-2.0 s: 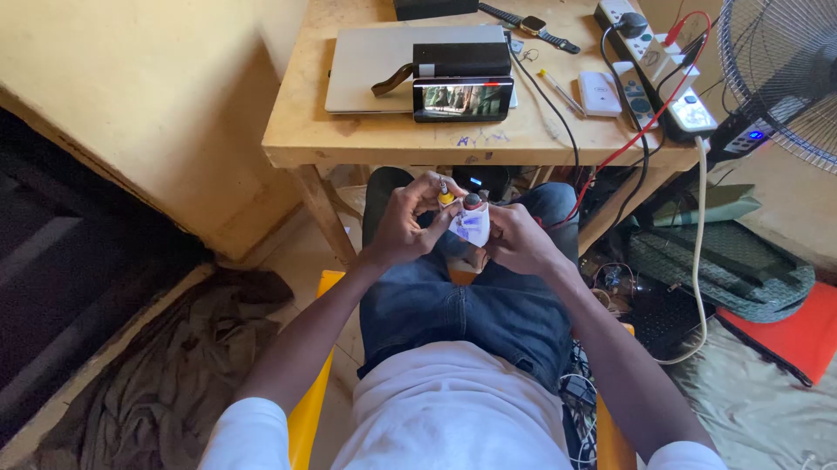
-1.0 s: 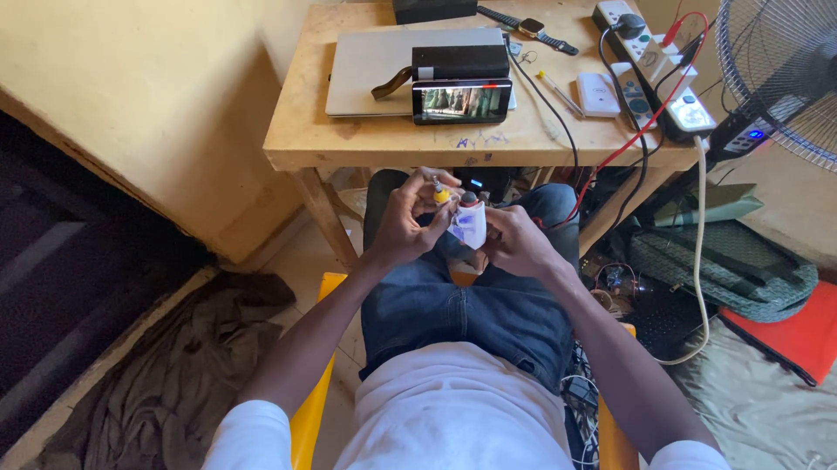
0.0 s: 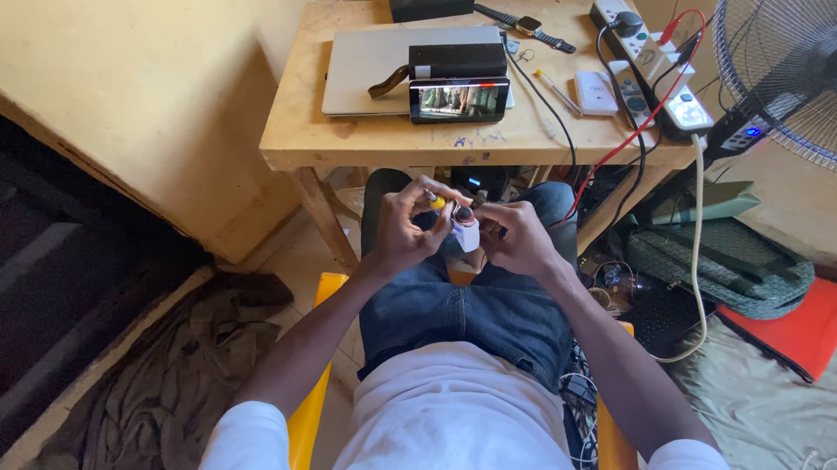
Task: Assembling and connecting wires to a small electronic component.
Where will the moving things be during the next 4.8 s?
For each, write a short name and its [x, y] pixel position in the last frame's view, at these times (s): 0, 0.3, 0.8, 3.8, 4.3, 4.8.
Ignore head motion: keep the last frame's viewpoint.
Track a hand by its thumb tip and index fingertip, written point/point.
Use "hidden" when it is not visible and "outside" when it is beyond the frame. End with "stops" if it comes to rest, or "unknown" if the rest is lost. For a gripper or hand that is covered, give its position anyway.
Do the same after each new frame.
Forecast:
white electrical socket with purple markings: [466, 231] [463, 230] [456, 223] stops
small screwdriver with yellow cap: [435, 201] [425, 206] [419, 195] [433, 182] stops
left hand: [451, 206]/[459, 198] [441, 209]/[457, 203] [437, 200]/[437, 186] [442, 189]/[453, 177] stops

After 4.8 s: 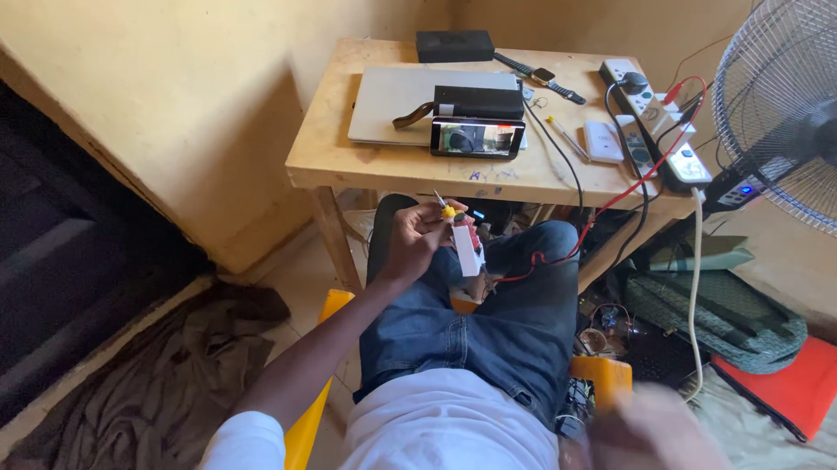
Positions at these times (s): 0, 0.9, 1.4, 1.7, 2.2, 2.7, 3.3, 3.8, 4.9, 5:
white electrical socket with purple markings: [467, 247] [481, 251] [479, 250] [481, 248] [488, 245] [496, 244] stops
small screwdriver with yellow cap: [447, 209] [454, 221] [453, 221] [456, 219] [461, 223] [468, 226] [475, 229] [467, 233] [469, 240] [467, 242]
left hand: [457, 219]/[465, 206] [469, 229]/[475, 217] [467, 228]/[474, 215] [470, 228]/[475, 213] [473, 231]/[477, 212] [475, 237]/[482, 216] [479, 243]/[488, 216] [476, 243]/[475, 227] [484, 260]/[483, 234] [481, 264]/[480, 236]

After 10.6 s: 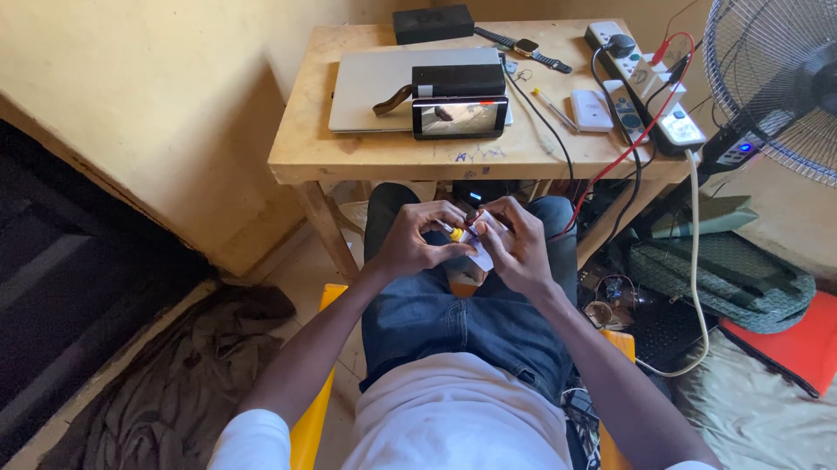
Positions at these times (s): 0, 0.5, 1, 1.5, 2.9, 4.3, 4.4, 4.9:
left hand: [475, 249]/[470, 231] [476, 248]/[471, 230] [475, 248]/[469, 232] [475, 246]/[466, 231] [474, 250]/[464, 233] [473, 248]/[458, 220] [475, 249]/[464, 217] [476, 239]/[473, 213]

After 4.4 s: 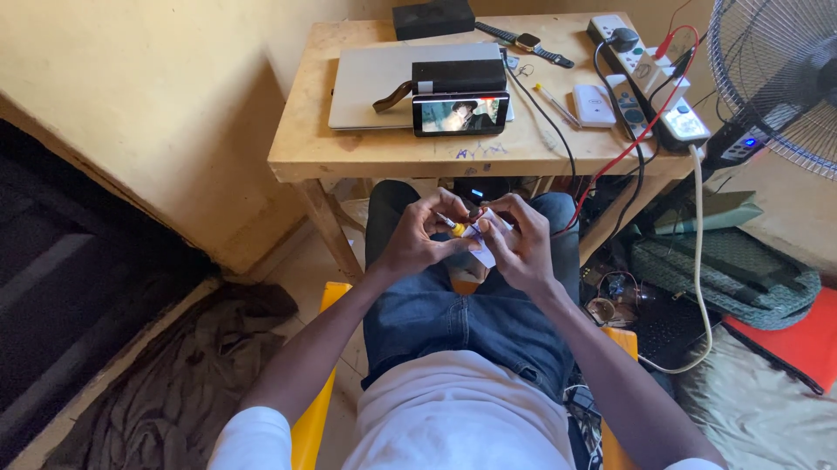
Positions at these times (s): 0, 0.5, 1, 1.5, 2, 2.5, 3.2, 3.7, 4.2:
small screwdriver with yellow cap: [456, 228] [454, 221] [450, 215] stops
left hand: [477, 246]/[465, 214] [478, 237]/[475, 210] [470, 227]/[471, 206] stops

